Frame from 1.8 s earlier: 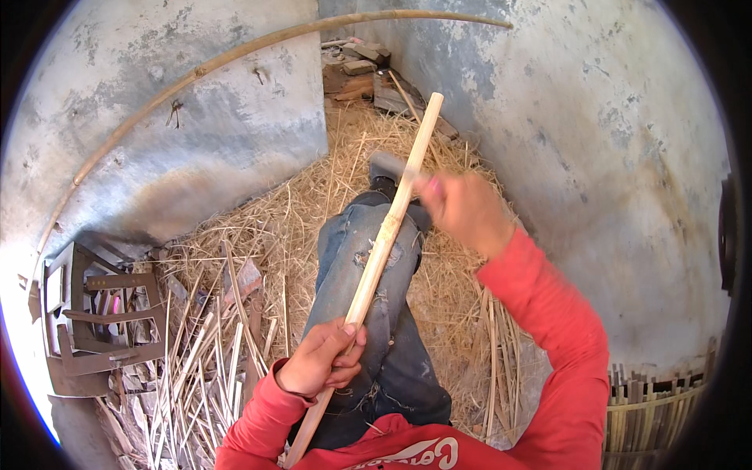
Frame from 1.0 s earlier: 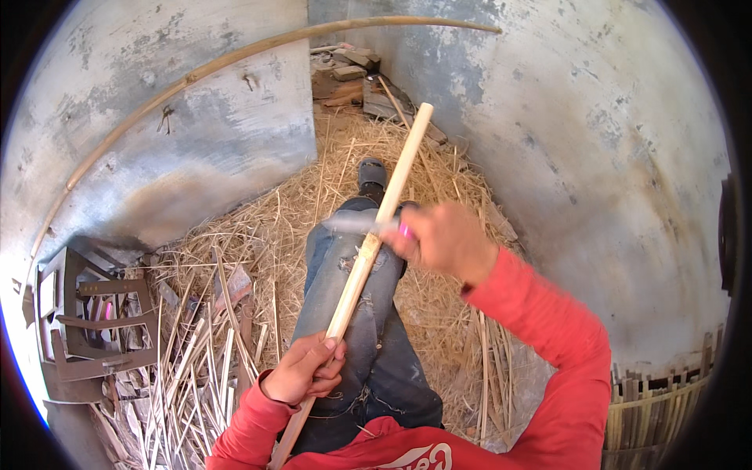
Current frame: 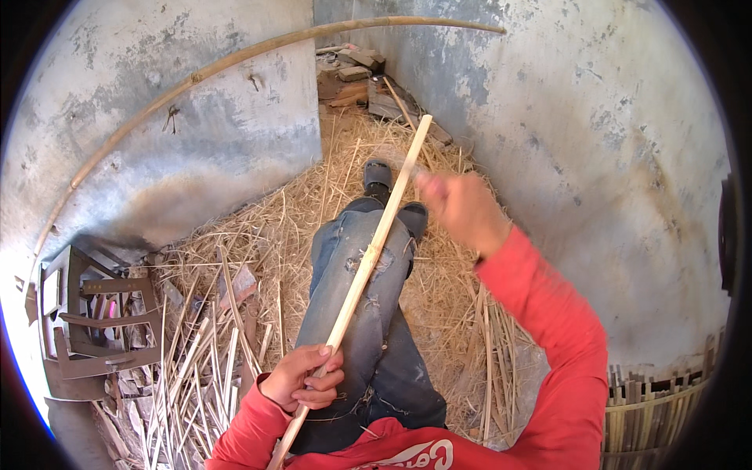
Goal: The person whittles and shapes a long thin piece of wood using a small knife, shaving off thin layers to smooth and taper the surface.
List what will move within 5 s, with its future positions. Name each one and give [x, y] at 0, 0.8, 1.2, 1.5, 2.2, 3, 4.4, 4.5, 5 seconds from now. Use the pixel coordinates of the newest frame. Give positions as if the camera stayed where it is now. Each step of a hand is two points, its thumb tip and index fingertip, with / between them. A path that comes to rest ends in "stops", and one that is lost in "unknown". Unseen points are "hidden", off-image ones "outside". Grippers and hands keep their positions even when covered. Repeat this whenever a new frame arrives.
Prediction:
small knife with pink handle: [417, 174] [388, 227] [405, 219] [397, 222] [422, 158] [613, 113] [386, 202] [431, 135] [414, 180]
right hand: [407, 207]/[431, 217] [406, 214]/[432, 217] [415, 215]/[444, 213] [402, 233]/[429, 226] [419, 171]/[445, 183] [597, 100]/[572, 120] [397, 210]/[424, 215] [437, 140]/[454, 166] [417, 184]/[440, 199]

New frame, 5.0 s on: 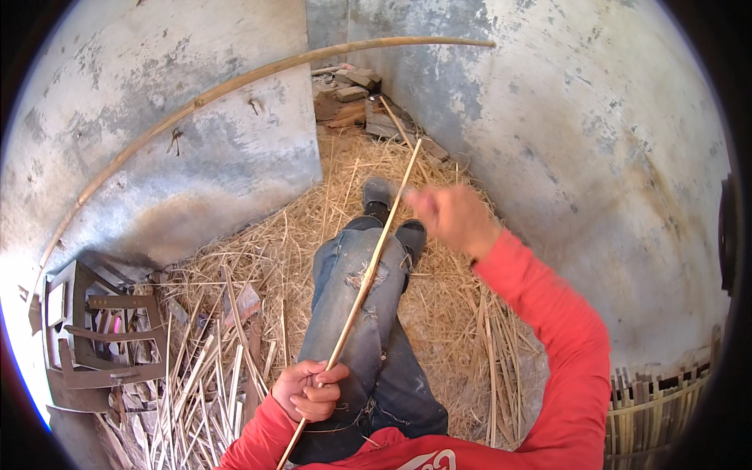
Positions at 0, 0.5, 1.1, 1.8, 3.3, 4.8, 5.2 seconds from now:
long flat bamboo strip: [360, 301] [354, 302] [359, 296] [358, 302] [362, 269] [368, 276] [364, 277]
small knife with pink handle: [405, 196] [369, 248] [466, 145] [362, 247] [420, 165] [411, 175] [393, 207]
left hand: [323, 363]/[314, 381] [318, 364]/[308, 383] [322, 357]/[314, 381] [324, 358]/[317, 383] [330, 315]/[324, 341] [345, 314]/[346, 342] [341, 314]/[340, 345]
right hand: [407, 199]/[432, 213] [379, 247]/[408, 249] [450, 133]/[456, 151] [372, 244]/[392, 252] [429, 170]/[443, 197] [419, 182]/[440, 202] [399, 217]/[411, 241]

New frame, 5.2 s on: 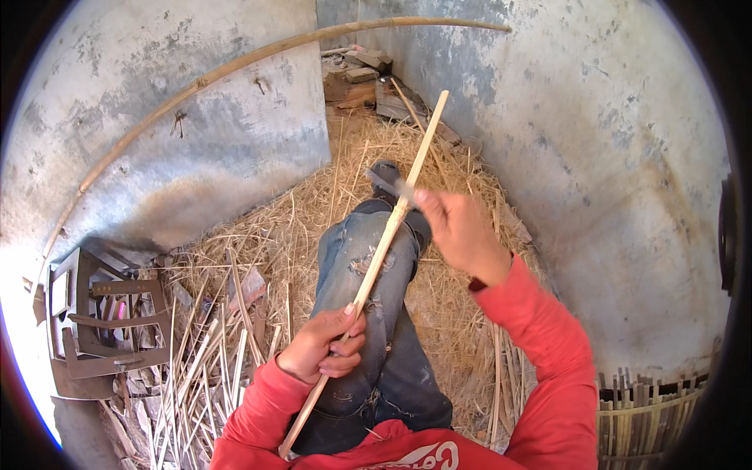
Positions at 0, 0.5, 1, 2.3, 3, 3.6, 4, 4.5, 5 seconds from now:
long flat bamboo strip: [375, 267] [375, 266] [375, 271] [382, 280] [383, 274] [376, 275] [381, 280] [391, 257] [376, 242]
small knife with pink handle: [407, 194] [403, 211] [418, 196] [406, 215] [406, 224] [394, 215] [398, 226] [446, 151] [417, 180]
left hand: [349, 305]/[347, 338] [346, 307]/[345, 337] [349, 310]/[349, 343] [363, 319]/[369, 342] [358, 324]/[365, 348] [355, 318]/[362, 345] [355, 323]/[357, 350] [340, 347]/[357, 356] [299, 349]/[303, 372]
right hand: [414, 205]/[424, 230] [424, 202]/[434, 233] [400, 227]/[413, 230] [419, 215]/[430, 233] [417, 228]/[427, 254] [407, 216]/[414, 239] [411, 229]/[425, 258] [424, 153]/[431, 174] [429, 184]/[431, 207]

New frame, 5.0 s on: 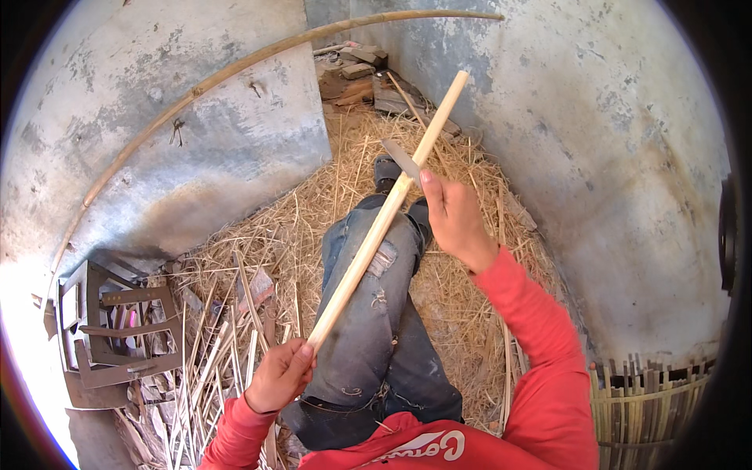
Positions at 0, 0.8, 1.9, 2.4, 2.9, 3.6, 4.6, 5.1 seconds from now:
long flat bamboo strip: [376, 235] [376, 239] [387, 235] [386, 232] [389, 233] [398, 229] [391, 230] [391, 229]
small knife with pink handle: [414, 170] [417, 177] [430, 153] [419, 156] [421, 157] [520, 163] [429, 158] [422, 175]
left hand: [305, 345]/[310, 368] [308, 349]/[312, 372] [319, 344]/[324, 366] [323, 341]/[328, 365] [327, 338]/[333, 361] [330, 345]/[335, 355] [326, 344]/[324, 358] [328, 343]/[327, 360]
right hand: [425, 174]/[429, 197] [427, 180]/[436, 228] [440, 161]/[444, 183] [425, 170]/[425, 188] [417, 188]/[419, 198] [521, 169]/[522, 173] [440, 163]/[439, 177] [421, 195]/[421, 212]

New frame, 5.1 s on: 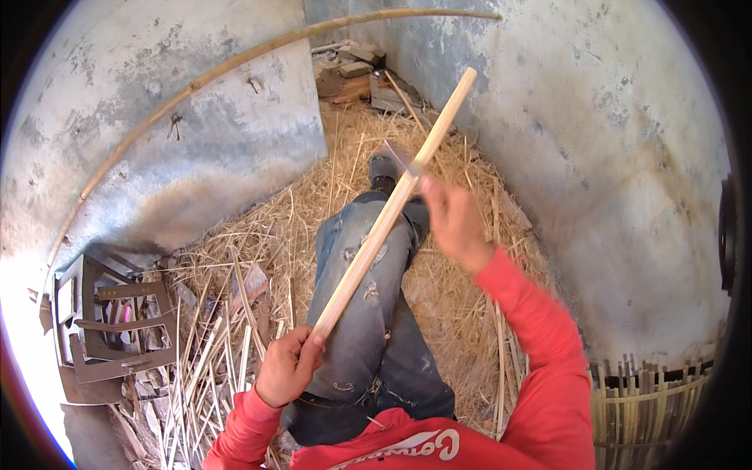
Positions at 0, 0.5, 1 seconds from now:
small knife with pink handle: [414, 170] [440, 147] [418, 161]
right hand: [412, 190]/[413, 207] [438, 167]/[436, 190] [427, 165]/[428, 184]

